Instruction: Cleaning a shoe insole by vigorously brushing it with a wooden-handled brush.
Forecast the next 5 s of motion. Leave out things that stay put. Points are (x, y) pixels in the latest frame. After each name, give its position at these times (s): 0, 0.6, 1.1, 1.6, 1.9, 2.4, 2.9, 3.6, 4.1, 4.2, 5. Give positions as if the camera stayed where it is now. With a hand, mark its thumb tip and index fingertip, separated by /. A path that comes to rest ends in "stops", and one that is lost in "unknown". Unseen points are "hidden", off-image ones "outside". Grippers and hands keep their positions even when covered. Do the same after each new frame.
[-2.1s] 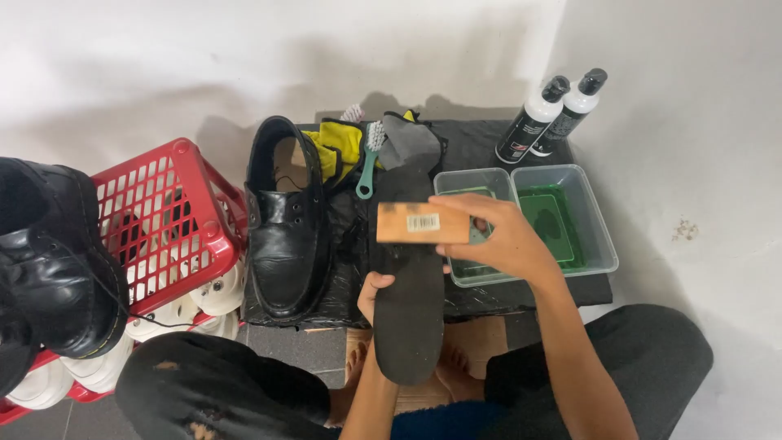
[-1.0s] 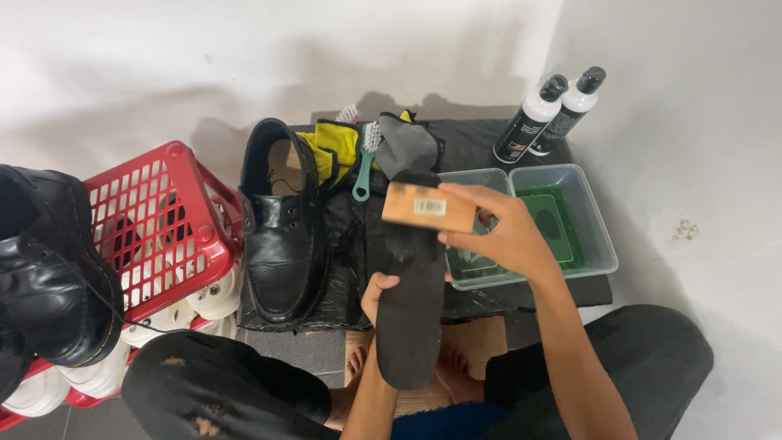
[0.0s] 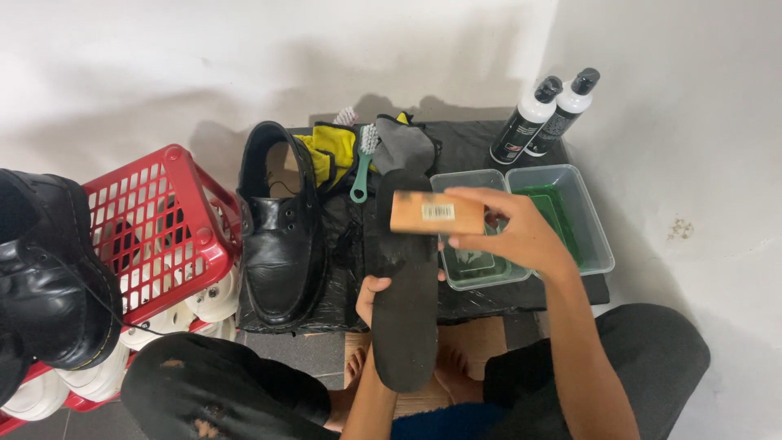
wooden brush with barcode sticker: (437, 214) (450, 215) (454, 201) (453, 207) (455, 196) (454, 216) (455, 222) (454, 203) (454, 211) (453, 205) (444, 224)
left hand: (389, 278)/(435, 239) (385, 278)/(437, 249) (388, 273)/(437, 263) (379, 272)/(436, 262) (379, 272)/(436, 263) (354, 295)/(404, 286) (347, 299)/(398, 289) (343, 302)/(396, 291) (343, 305)/(396, 293) stops
right hand: (449, 242)/(449, 189) (463, 243)/(458, 188) (466, 236)/(460, 185) (467, 237)/(459, 185) (465, 228)/(462, 175) (468, 242)/(457, 190) (470, 245)/(457, 194) (468, 237)/(460, 184) (469, 239)/(458, 189) (466, 239)/(458, 187) (458, 247)/(447, 197)

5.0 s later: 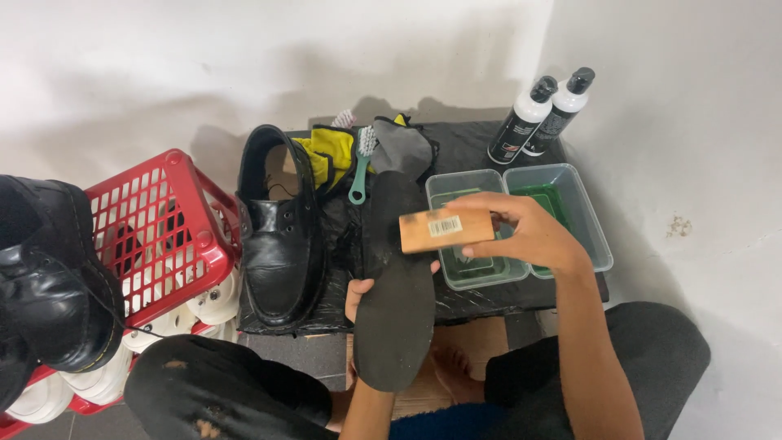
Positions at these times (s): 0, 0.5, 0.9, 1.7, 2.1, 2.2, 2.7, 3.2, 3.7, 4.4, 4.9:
wooden brush with barcode sticker: (446, 229) (451, 211) (450, 197) (435, 196) (437, 191) (431, 204) (433, 189) (421, 196) (409, 212) (412, 199) (410, 207)
left hand: (343, 314)/(399, 299) (343, 315)/(399, 299) (342, 316)/(399, 300) (368, 292)/(436, 272) (387, 272)/(441, 267) (388, 271)/(440, 266) (376, 275)/(431, 271) (364, 299)/(410, 291) (366, 290)/(411, 278) (380, 277)/(424, 259) (376, 279)/(430, 274)
right hand: (461, 251)/(449, 201) (466, 239)/(459, 188) (462, 229)/(460, 179) (443, 231)/(448, 177) (444, 228)/(451, 175) (443, 234)/(447, 182) (439, 224)/(449, 172) (431, 228)/(437, 176) (420, 237)/(421, 184) stops

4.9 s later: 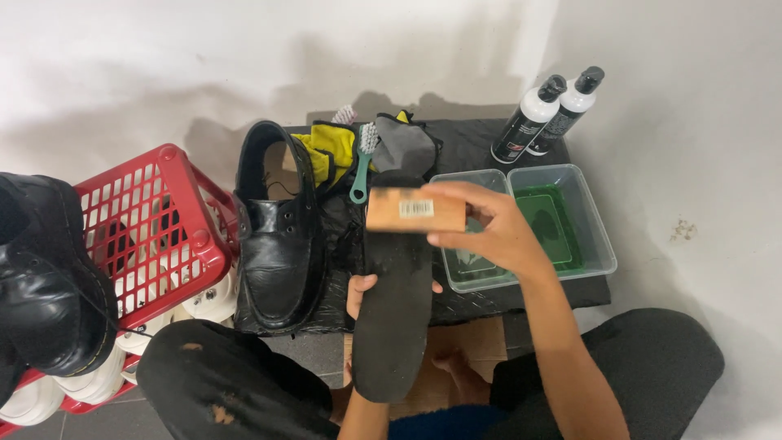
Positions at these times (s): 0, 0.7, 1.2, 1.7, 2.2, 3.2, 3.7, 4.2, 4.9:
wooden brush with barcode sticker: (415, 210) (414, 211) (413, 220) (417, 200) (428, 223) (423, 187) (426, 184) (435, 190) (436, 197)
left hand: (378, 282)/(433, 276) (359, 308)/(406, 303) (340, 314)/(388, 309) (341, 315)/(389, 311) (341, 312)/(388, 308) (342, 314)/(391, 313) (344, 314)/(394, 314) (378, 271)/(439, 273) (373, 263)/(430, 261)
right hand: (427, 238)/(427, 187) (428, 236)/(423, 187) (432, 244)/(422, 195) (432, 232)/(426, 182) (442, 247)/(435, 194) (427, 218)/(442, 167) (431, 215)/(448, 165) (442, 224)/(452, 173) (448, 229)/(448, 180)

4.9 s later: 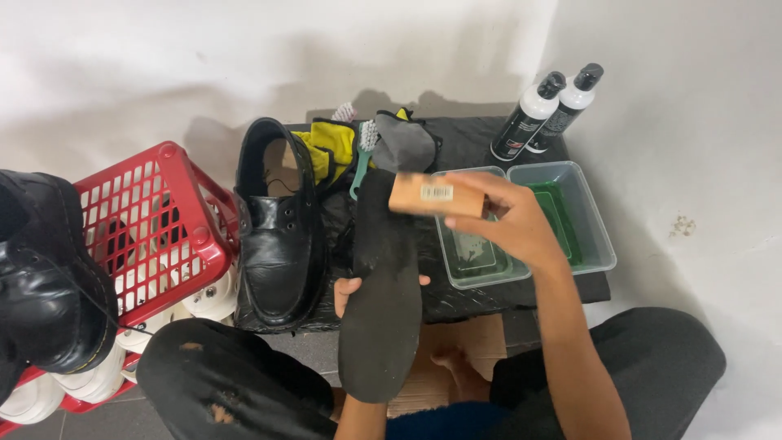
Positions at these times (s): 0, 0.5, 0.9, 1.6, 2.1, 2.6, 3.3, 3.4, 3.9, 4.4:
wooden brush with barcode sticker: (436, 196) (425, 183) (419, 197) (419, 230) (415, 203) (406, 208) (406, 240) (409, 213) (407, 248) (437, 232)
left hand: (373, 262)/(430, 260) (366, 272)/(410, 266) (347, 285)/(385, 278) (338, 285)/(371, 275) (362, 257)/(398, 242) (363, 271)/(400, 251) (362, 263)/(410, 246) (369, 267)/(417, 251) (358, 264)/(402, 242) (371, 269)/(417, 256)
right hand: (449, 228)/(448, 179) (433, 217)/(437, 169) (430, 226)/(429, 178) (434, 252)/(425, 202) (426, 237)/(426, 182) (422, 245)/(418, 194) (423, 261)/(414, 209) (424, 248)/(419, 195) (425, 268)/(413, 218) (454, 258)/(444, 206)

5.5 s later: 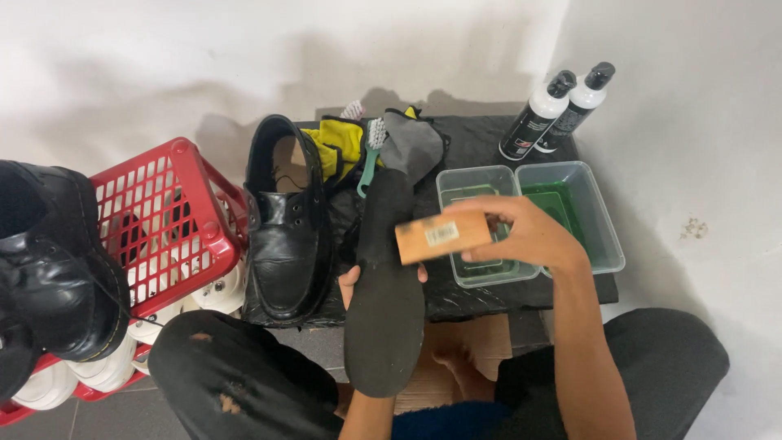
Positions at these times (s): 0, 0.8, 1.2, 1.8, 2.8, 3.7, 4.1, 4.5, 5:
wooden brush with barcode sticker: (442, 236) (442, 209) (444, 203) (436, 199) (411, 211) (407, 236) (403, 229) (412, 211) (404, 240)
left hand: (359, 255)/(419, 248) (356, 245)/(423, 243) (361, 240)/(424, 234) (344, 268)/(391, 260) (331, 275)/(373, 261) (359, 246)/(399, 226) (360, 252)/(396, 231) stops
right hand: (461, 256)/(447, 207) (456, 238)/(449, 186) (458, 234)/(450, 185) (450, 228)/(443, 179) (424, 234)/(422, 182) (421, 254)/(413, 203) (417, 253)/(409, 203) (425, 242)/(419, 193) (421, 259)/(411, 211)

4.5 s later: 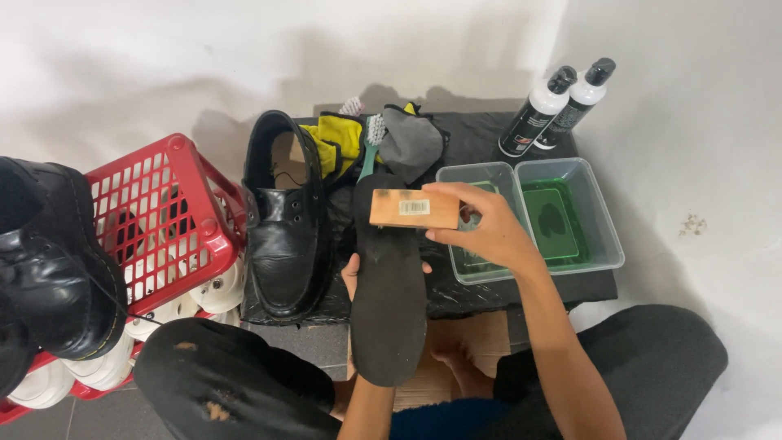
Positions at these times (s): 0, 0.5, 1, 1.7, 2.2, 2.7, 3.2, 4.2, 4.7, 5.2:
wooden brush with barcode sticker: (414, 209) (406, 238) (415, 217) (405, 240) (405, 228) (417, 231) (412, 230) (434, 178) (440, 206) (425, 207)
left hand: (359, 255)/(395, 237) (357, 252)/(395, 233) (359, 255)/(393, 237) (367, 248)/(399, 236) (362, 250)/(393, 234) (360, 256)/(387, 234) (357, 249)/(396, 226) (389, 239)/(430, 232) (378, 240)/(413, 229) (377, 254)/(411, 230)
right hand: (427, 240)/(421, 191) (423, 258)/(413, 209) (430, 248)/(421, 200) (425, 263)/(412, 212) (423, 255)/(413, 204) (436, 253)/(425, 204) (432, 249)/(421, 203) (438, 214)/(453, 165) (456, 234)/(453, 181) (442, 241)/(435, 189)

